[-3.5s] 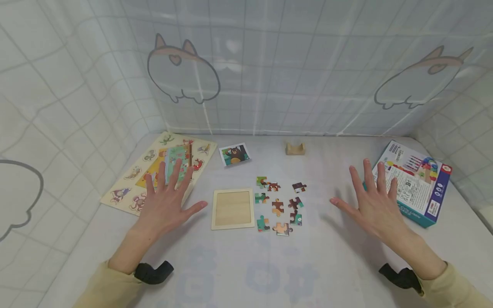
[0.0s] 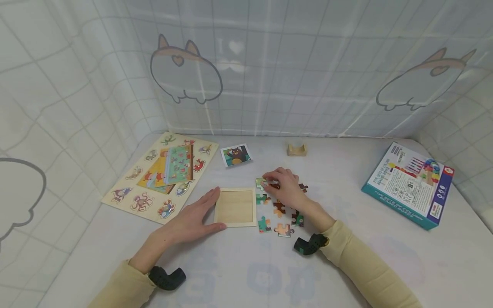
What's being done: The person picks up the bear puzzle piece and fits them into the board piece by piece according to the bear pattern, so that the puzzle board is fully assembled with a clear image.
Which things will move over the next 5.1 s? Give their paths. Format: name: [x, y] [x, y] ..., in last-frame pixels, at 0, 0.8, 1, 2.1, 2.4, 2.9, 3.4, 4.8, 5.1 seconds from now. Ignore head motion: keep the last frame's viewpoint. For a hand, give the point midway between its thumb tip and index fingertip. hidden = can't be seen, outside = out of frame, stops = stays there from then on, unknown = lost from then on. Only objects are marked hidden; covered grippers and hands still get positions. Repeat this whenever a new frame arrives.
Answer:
light green corner puzzle piece: [261, 182] [261, 182] [261, 182] [253, 185] [247, 187] [233, 189] [226, 193] stops
right hand: [257, 183] [257, 186] [257, 185] [250, 186] [243, 189] [229, 192] [222, 195] stops

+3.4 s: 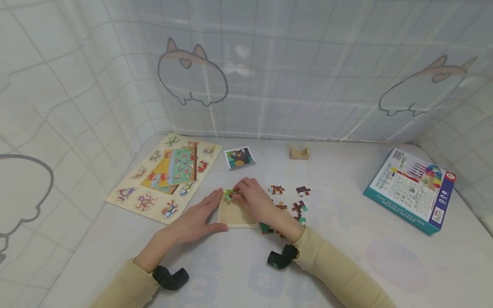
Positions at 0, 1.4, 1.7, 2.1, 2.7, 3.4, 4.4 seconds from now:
right hand: [226, 196] [225, 198] [225, 197] [226, 197] [229, 196] [265, 189] [274, 191]

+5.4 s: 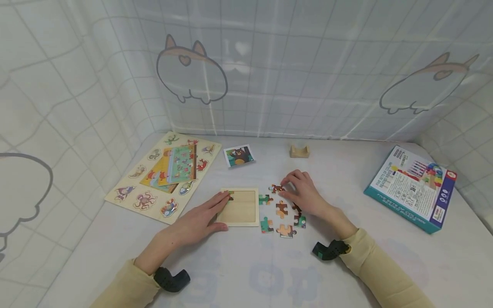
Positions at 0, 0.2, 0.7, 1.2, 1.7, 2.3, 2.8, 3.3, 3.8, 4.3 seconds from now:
brown bear-face puzzle piece: [277, 188] [277, 188] [278, 188] [276, 188] [274, 188] [258, 190] [246, 191] [239, 194] stops
right hand: [275, 191] [275, 191] [275, 191] [274, 190] [272, 190] [255, 192] [243, 193] [235, 194] stops

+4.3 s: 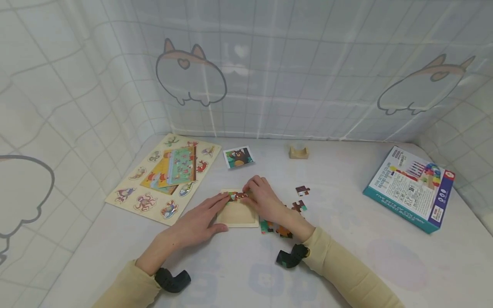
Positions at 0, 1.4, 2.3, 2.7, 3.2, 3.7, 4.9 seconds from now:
right hand: [235, 197] [236, 197] [237, 195] [237, 193] [272, 185] [299, 189] [297, 190]

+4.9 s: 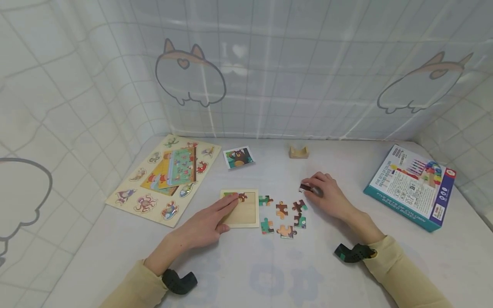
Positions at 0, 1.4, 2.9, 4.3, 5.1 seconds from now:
dark purple corner puzzle piece: [306, 187] [305, 191] [304, 185] [250, 194] [251, 196]
right hand: [298, 190] [302, 192] [299, 185] [242, 195] [243, 198]

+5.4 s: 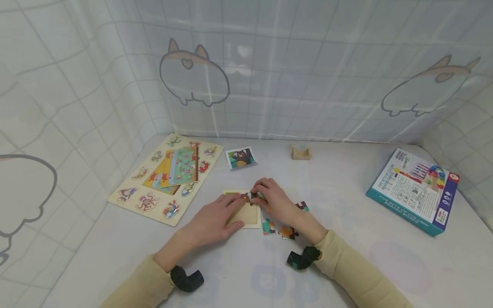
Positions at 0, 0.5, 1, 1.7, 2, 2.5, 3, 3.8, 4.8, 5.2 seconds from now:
right hand: [244, 198] [244, 199] [244, 199] [255, 196] [260, 201] stops

